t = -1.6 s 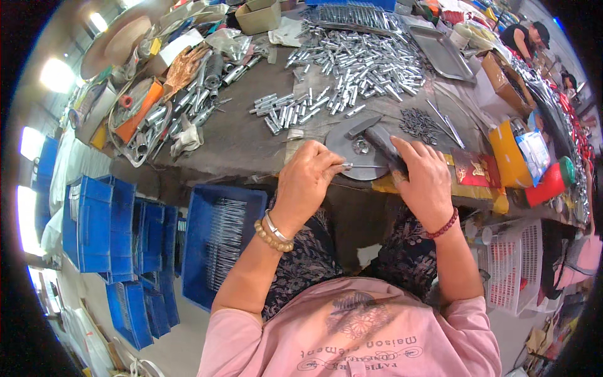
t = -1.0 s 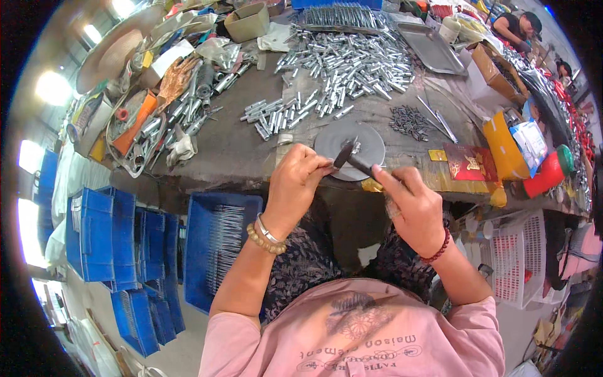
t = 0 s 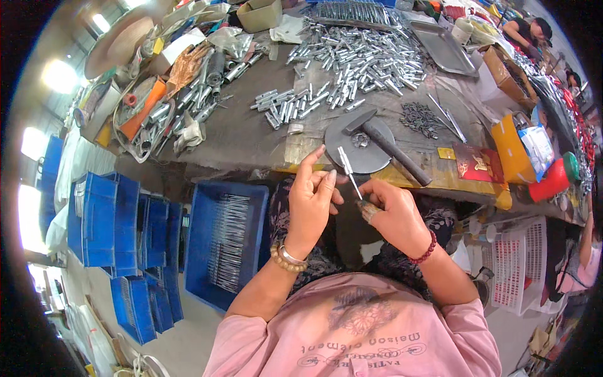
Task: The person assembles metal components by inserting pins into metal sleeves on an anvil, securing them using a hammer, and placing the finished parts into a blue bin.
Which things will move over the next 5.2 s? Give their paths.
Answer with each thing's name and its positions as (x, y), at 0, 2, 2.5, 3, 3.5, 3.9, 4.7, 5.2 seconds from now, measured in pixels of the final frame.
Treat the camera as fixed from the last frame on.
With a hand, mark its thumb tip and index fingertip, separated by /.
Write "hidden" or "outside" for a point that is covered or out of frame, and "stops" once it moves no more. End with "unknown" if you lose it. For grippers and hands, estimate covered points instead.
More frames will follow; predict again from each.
silver metal sleeve: hidden hidden hidden (290, 139) (336, 160) (342, 160) (338, 161) (336, 160)
flat metal rod: hidden hidden hidden (444, 126) (398, 143) (363, 160) (366, 164) (357, 162)
left hand: (334, 174)/(323, 149) (205, 284)/(203, 282) (268, 139)/(253, 108) (305, 152)/(288, 118) (339, 167)/(330, 154) (337, 165)/(336, 154) (332, 165)/(334, 158) (335, 166)/(335, 160)
right hand: (367, 212)/(363, 195) (342, 181)/(333, 155) (352, 189)/(344, 161) (449, 138)/(451, 125) (411, 159)/(413, 146) (385, 170)/(380, 166) (416, 151)/(413, 141) (431, 145)/(432, 137)

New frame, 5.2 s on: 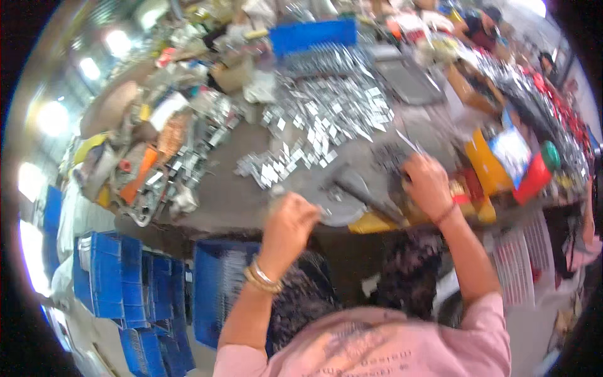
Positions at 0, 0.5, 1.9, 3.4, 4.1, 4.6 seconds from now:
silver metal sleeve: (318, 212) (321, 209) (325, 215) (324, 212) (321, 215) (246, 270)
flat metal rod: (337, 211) (335, 208) (335, 214) (345, 216) (336, 239) (269, 290)
left hand: (318, 218)/(317, 212) (319, 213)/(319, 208) (323, 217)/(322, 211) (321, 216)/(319, 210) (321, 227)/(305, 205) (252, 278)/(235, 270)
right hand: (407, 179)/(407, 172) (352, 204)/(343, 198) (351, 220)/(339, 199) (367, 224)/(362, 215) (350, 257)/(341, 245) (352, 211)/(330, 194)

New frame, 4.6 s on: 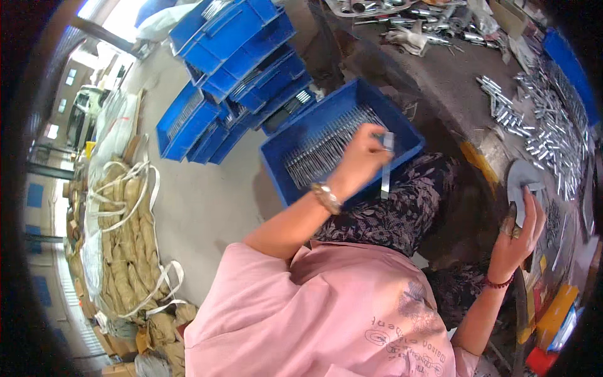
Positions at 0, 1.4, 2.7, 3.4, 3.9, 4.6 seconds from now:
handful of metal sleeves: hidden hidden (519, 68) (515, 124) hidden hidden
handful of metal sleeves: hidden hidden hidden (524, 58) (515, 62) (517, 93)
left hand: (386, 155)/(379, 134) (358, 114)/(357, 110) (464, 84)/(463, 66) (479, 99)/(474, 57) (469, 89)/(464, 52) (479, 110)/(480, 68)
right hand: (514, 215)/(525, 188) (483, 213)/(504, 190) (519, 71)/(520, 68) (518, 130)/(515, 120) (507, 75)/(510, 66) (505, 111)/(508, 106)

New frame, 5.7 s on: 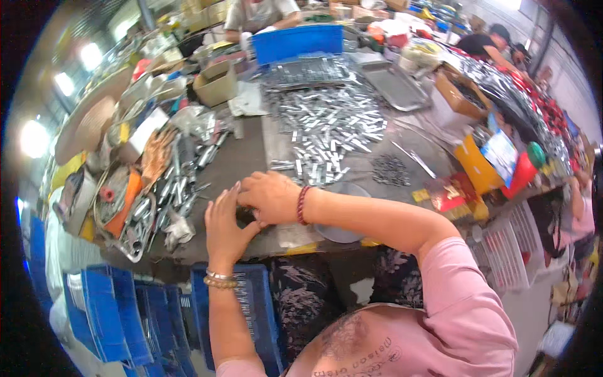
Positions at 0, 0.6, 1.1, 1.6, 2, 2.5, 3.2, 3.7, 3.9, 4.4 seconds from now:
silver metal sleeve: hidden hidden hidden hidden (253, 200) (330, 226) (330, 230) stops
flat metal rod: hidden hidden (397, 155) (356, 224) (359, 223) (353, 224) (352, 225) (348, 227) (359, 224) (361, 223)
left hand: (260, 223)/(236, 186) (250, 205)/(239, 187) (255, 199)/(248, 194) (262, 209)/(259, 200) (250, 208)/(246, 203) (326, 232)/(325, 223) (331, 233)/(327, 227) stops
right hand: (256, 213)/(245, 203) (402, 137)/(403, 129) (401, 157)/(394, 148) (375, 227)/(368, 220) (379, 227)/(372, 221) (375, 224)/(368, 221) (373, 223)/(365, 221) (365, 224)/(357, 222) (392, 206)/(386, 198) (407, 189)/(407, 183)

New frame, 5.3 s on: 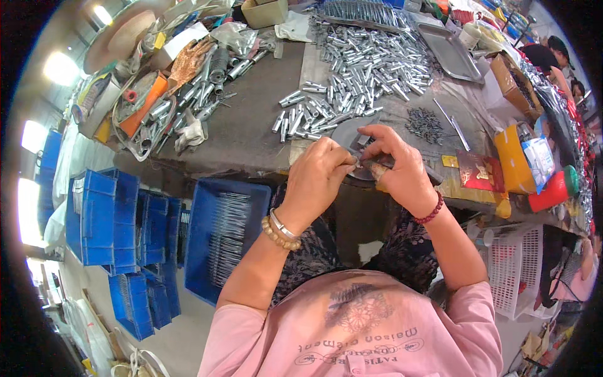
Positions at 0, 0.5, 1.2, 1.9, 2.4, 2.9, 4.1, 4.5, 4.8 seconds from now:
black hammer: (379, 151) (379, 151) (393, 157) (390, 151) stops
silver metal sleeve: (353, 164) (353, 164) (353, 163) (353, 169) (359, 166) (289, 185) hidden hidden hidden
flat metal rod: (364, 166) (370, 167) (377, 169) (372, 181) (368, 196) (310, 216) hidden hidden hidden
left hand: (348, 167)/(347, 161) (347, 171)/(343, 166) (346, 168)/(344, 161) (348, 172)/(349, 162) (352, 182)/(338, 156) (293, 197)/(276, 182) (214, 189)/(215, 192) (261, 128)/(256, 105) (267, 123)/(264, 96)
right hand: (373, 167)/(363, 131) (364, 170)/(351, 147) (414, 178)/(404, 147) (393, 197)/(389, 182) (373, 220)/(368, 202) (388, 192)/(380, 164) (376, 186)/(377, 155) (370, 189)/(366, 158) (439, 158)/(444, 136)

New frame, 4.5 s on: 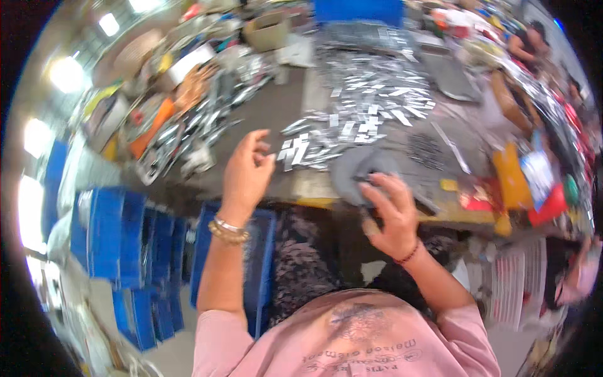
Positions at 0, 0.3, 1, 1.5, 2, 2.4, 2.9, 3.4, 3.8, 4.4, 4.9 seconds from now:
silver metal sleeve: hidden hidden (345, 183) (350, 193) (348, 194) (348, 194) (349, 195) (354, 195) stops
flat metal rod: (445, 137) (445, 137) (431, 122) (370, 194) (368, 196) (367, 195) (380, 196) (372, 197) (365, 196) (380, 197) (379, 196)
left hand: (264, 157)/(259, 134) (270, 150)/(266, 124) (346, 188)/(345, 181) (345, 197)/(343, 190) stops
right hand: (370, 215)/(366, 186) (437, 181)/(441, 159) (434, 134)/(436, 128) (388, 203)/(383, 197) (383, 203)/(380, 197) (388, 201)/(382, 193) (438, 172)/(437, 166) (383, 201)/(382, 187) (373, 197)/(369, 188) (408, 198)/(401, 168) (410, 204)/(397, 179)

